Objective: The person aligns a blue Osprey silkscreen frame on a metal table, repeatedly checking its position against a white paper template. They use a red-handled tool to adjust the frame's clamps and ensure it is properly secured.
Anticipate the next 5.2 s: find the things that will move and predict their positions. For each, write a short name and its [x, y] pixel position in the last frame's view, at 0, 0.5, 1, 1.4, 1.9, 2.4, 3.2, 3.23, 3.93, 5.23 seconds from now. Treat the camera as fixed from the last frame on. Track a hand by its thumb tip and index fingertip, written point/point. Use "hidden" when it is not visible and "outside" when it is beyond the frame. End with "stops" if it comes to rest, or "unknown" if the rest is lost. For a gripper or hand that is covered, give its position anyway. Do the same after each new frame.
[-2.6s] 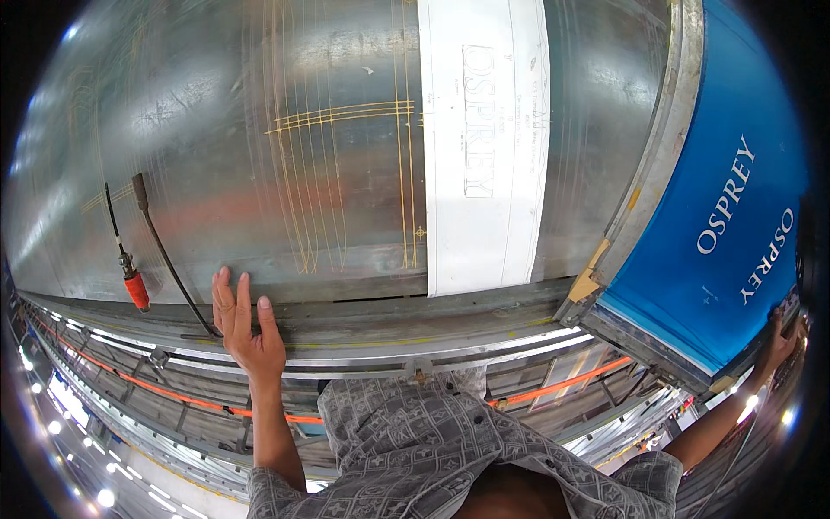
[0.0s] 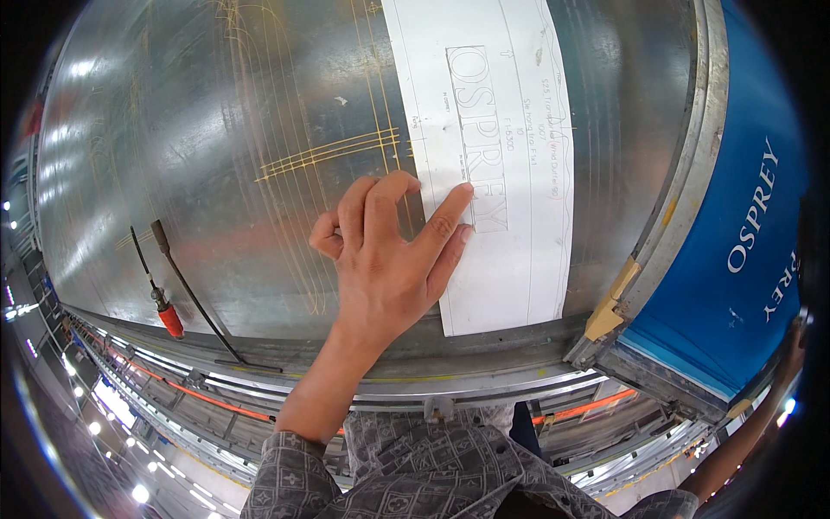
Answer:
blue Osprey silkscreen frame: hidden hidden [755, 211] [751, 208] [745, 209] [439, 120] [450, 133] [447, 133] [441, 134] [441, 150]
left hand: [453, 236]/[458, 199] [465, 242]/[484, 206] [457, 245]/[465, 212] [462, 248]/[474, 220] [452, 255]/[453, 229] [294, 232]/[218, 197] [288, 239]/[227, 189] [288, 241]/[228, 189] [285, 243]/[227, 194] [532, 297]/[531, 239]

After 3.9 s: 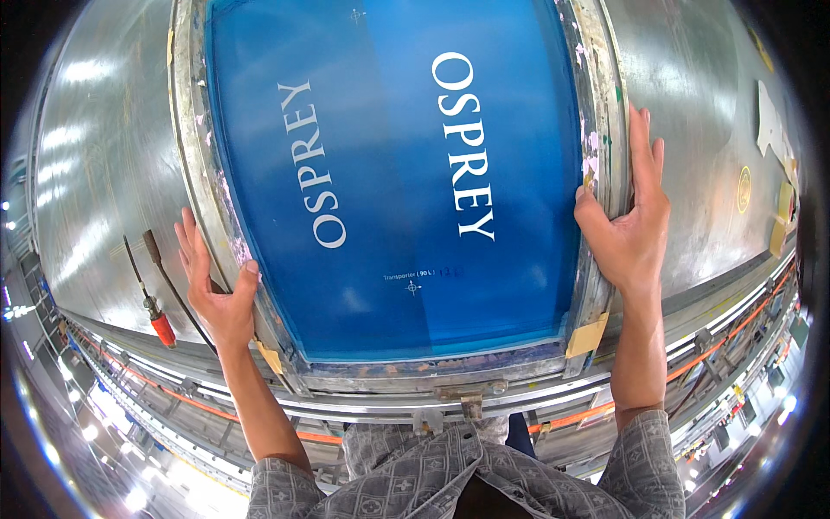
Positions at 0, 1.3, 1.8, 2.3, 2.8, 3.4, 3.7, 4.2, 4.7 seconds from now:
blue Osprey silkscreen frame: [386, 156] [392, 158] [393, 133] [399, 133] [388, 157] [373, 192] [368, 189] [694, 287] [669, 207]
left hand: [253, 259]/[201, 213] [491, 316]/[488, 258] [498, 241]/[505, 173] [512, 195]/[505, 101] [356, 311]/[347, 239] [354, 458]/[337, 431] [277, 434]/[242, 411] [448, 509]/[423, 471] [331, 440]/[321, 422]
right hand: [592, 190]/[627, 104] [589, 190]/[638, 120] [604, 199]/[656, 117] [605, 205]/[659, 117] [589, 284]/[670, 212] [563, 382]/[640, 331] [562, 372]/[632, 320] [708, 419]/[742, 386] [719, 345]/[739, 325]

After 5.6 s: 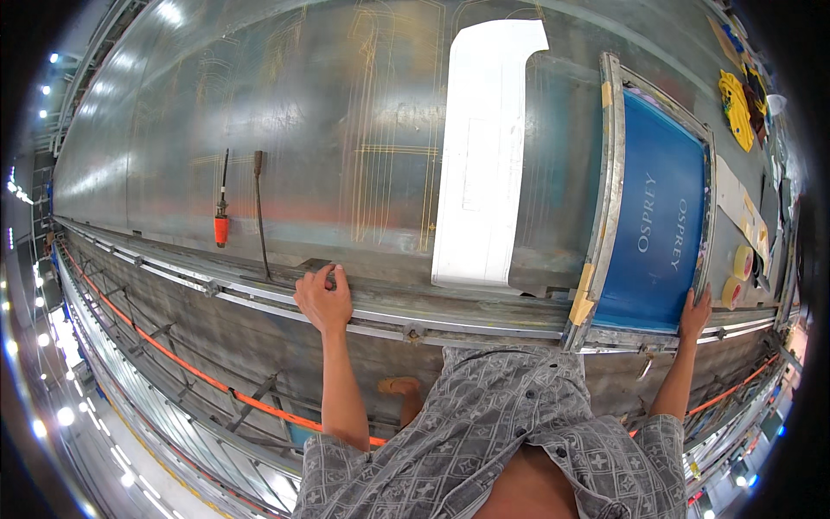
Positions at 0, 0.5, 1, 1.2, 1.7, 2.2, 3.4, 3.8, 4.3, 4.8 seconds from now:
blue Osprey silkscreen frame: [663, 214] [655, 212] [655, 212] [655, 212] [650, 225] [554, 152] [517, 154] [518, 153] [510, 158] [511, 163]
left hand: [338, 268]/[333, 268] [338, 260]/[333, 260] [345, 261]/[338, 261] [347, 266]/[341, 267] [512, 288]/[506, 278] [483, 248]/[447, 223] [437, 259]/[412, 225] [442, 260]/[413, 222] [439, 263]/[406, 226] [443, 269]/[409, 228]
right hand: [693, 288]/[709, 280] [461, 216]/[464, 174] [500, 198]/[512, 162] [508, 206]/[519, 168] [702, 300]/[708, 299] [629, 251]/[646, 234] [604, 258]/[632, 225] [609, 260]/[639, 228] stops

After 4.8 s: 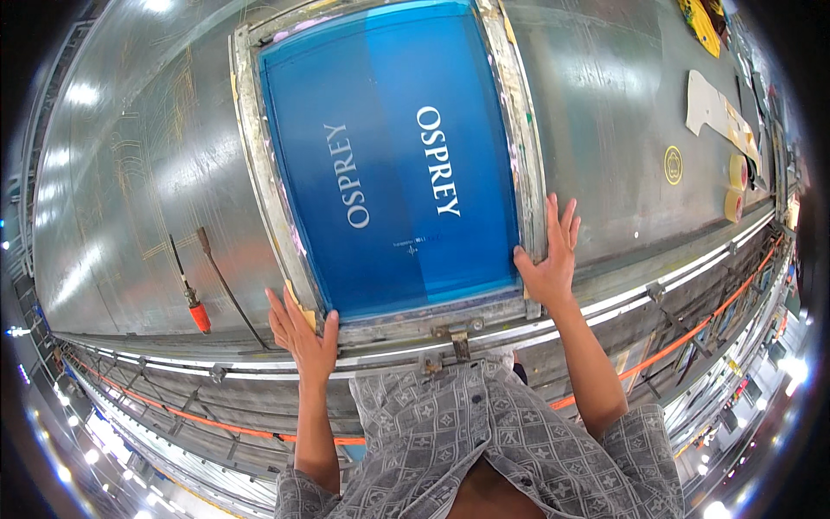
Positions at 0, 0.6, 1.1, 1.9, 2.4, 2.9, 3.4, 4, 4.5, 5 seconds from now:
blue Osprey silkscreen frame: [390, 162] [388, 160] [392, 162] [396, 164] [528, 154] [638, 199] [633, 205] [642, 214] [408, 142] [416, 140]
left hand: [332, 314]/[287, 289] [326, 315]/[285, 292] [328, 316]/[287, 294] [333, 318]/[290, 299] [423, 342]/[386, 297] [527, 371]/[527, 301] [530, 373]/[534, 301] [541, 385]/[541, 309] [328, 284]/[290, 249] [323, 289]/[297, 268]
right hand: [522, 251]/[549, 197] [523, 250]/[548, 196] [521, 252]/[549, 200] [520, 252]/[550, 206] [634, 276]/[661, 229] [683, 297]/[698, 269] [680, 284]/[691, 263] [682, 301]/[686, 285] [537, 198]/[543, 172] [547, 293]/[558, 278]

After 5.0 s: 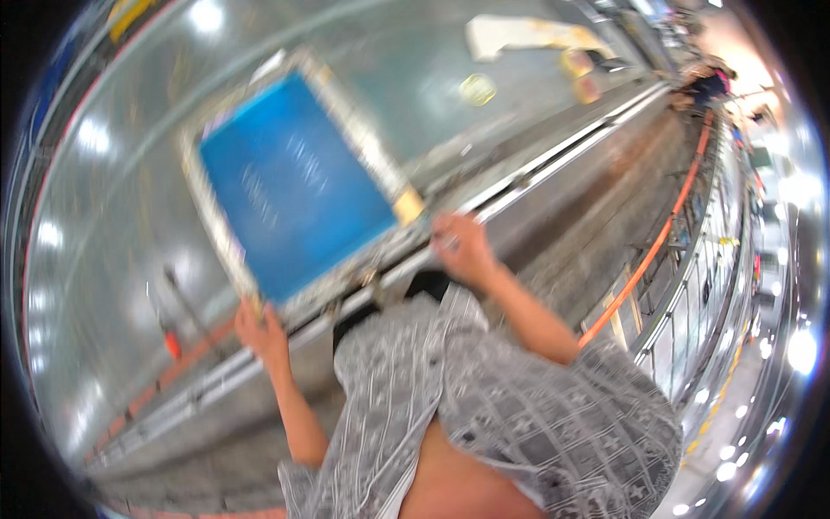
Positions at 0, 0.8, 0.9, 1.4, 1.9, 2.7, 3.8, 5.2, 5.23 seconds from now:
blue Osprey silkscreen frame: [288, 182] [309, 231] [309, 231] [302, 216] [307, 221] [313, 223] hidden [325, 234] [324, 230]
red-handled screwdriver: [165, 327] [165, 327] [165, 327] [185, 344] [474, 312] [475, 311] [486, 320] [498, 323] [494, 319]
left hand: [265, 308]/[243, 297] [262, 397]/[251, 392] [219, 387]/[204, 386] [201, 358]/[201, 357] [475, 330]/[480, 321] [479, 333]/[480, 318] [479, 342]/[490, 316] [501, 340]/[497, 322] [500, 335]/[491, 322]
right hand: [436, 242]/[435, 225] [552, 306]/[548, 295] [547, 275]/[543, 262] [400, 206]/[418, 154] [398, 209]/[407, 158] [400, 214]/[406, 160] unknown

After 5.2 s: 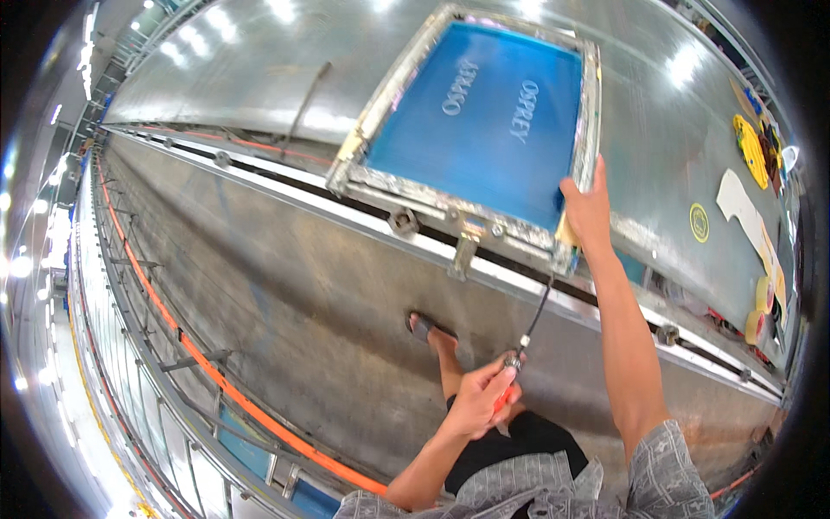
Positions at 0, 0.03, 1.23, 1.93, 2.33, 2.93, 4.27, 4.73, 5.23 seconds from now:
blue Osprey silkscreen frame: [485, 110] [487, 110] [493, 99] [485, 106] [484, 76] [475, 60] [475, 72] [484, 86] [474, 82]
red-handled screwdriver: [520, 350] [521, 342] [427, 382] [279, 98] [279, 81] stops
left hand: [502, 370]/[515, 354] [507, 365]/[511, 346] [430, 408]/[428, 392] [283, 114]/[275, 110] [365, 104]/[357, 98] [376, 99]/[364, 79] [380, 114]/[361, 85] [384, 122]/[364, 96] [379, 118]/[364, 94]
right hand: [563, 178]/[598, 153] [562, 176]/[597, 152] [569, 176]/[606, 155] [567, 173]/[600, 171] [561, 157]/[593, 157] [551, 143]/[583, 127] [560, 170]/[600, 145] [565, 185]/[606, 169] [543, 161]/[578, 148]

